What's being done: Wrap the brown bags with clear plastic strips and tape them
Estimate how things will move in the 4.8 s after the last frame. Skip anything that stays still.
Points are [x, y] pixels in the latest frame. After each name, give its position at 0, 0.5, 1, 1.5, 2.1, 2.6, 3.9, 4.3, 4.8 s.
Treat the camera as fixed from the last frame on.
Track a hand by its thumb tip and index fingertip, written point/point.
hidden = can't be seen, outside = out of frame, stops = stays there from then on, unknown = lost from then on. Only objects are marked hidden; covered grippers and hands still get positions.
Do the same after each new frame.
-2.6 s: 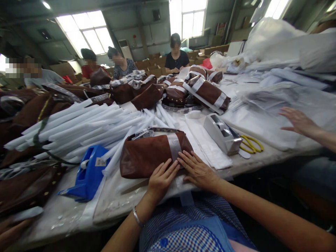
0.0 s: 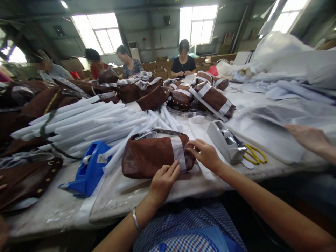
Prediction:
clear plastic strip: [178, 153] [178, 152] [179, 154] [178, 155] [178, 156] [178, 157] [179, 159] [179, 158] [180, 161]
right hand: [189, 148]/[189, 146] [186, 157]/[185, 147] [195, 174]/[193, 174] [183, 169]/[179, 160] [183, 166]/[180, 163] [184, 163]/[180, 165] [183, 169]/[185, 165] [184, 169]/[184, 166] [189, 195]/[180, 193]

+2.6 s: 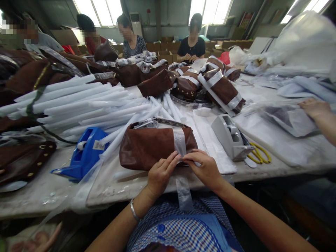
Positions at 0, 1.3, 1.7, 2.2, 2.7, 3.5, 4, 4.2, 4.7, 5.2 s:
left hand: [171, 164]/[179, 155] [173, 168]/[182, 160] [174, 169]/[181, 163] [174, 169]/[181, 165] [174, 169]/[181, 165] [174, 169]/[180, 166] [174, 167]/[180, 161] stops
right hand: [186, 157]/[182, 159] [185, 164]/[186, 159] [186, 163]/[185, 160] [189, 190]/[179, 187] [192, 177]/[184, 177] [179, 153]/[181, 152] [181, 147]/[185, 145] [211, 144]/[210, 137] [241, 133]/[238, 136] [254, 156]/[249, 156]

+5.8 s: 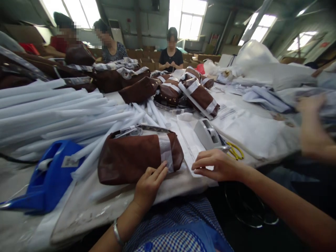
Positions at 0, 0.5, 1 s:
piece of clear tape: [193, 170] [164, 162] [164, 153]
right hand: [197, 171]/[192, 172] [167, 161]/[168, 161] [163, 153]/[166, 144]

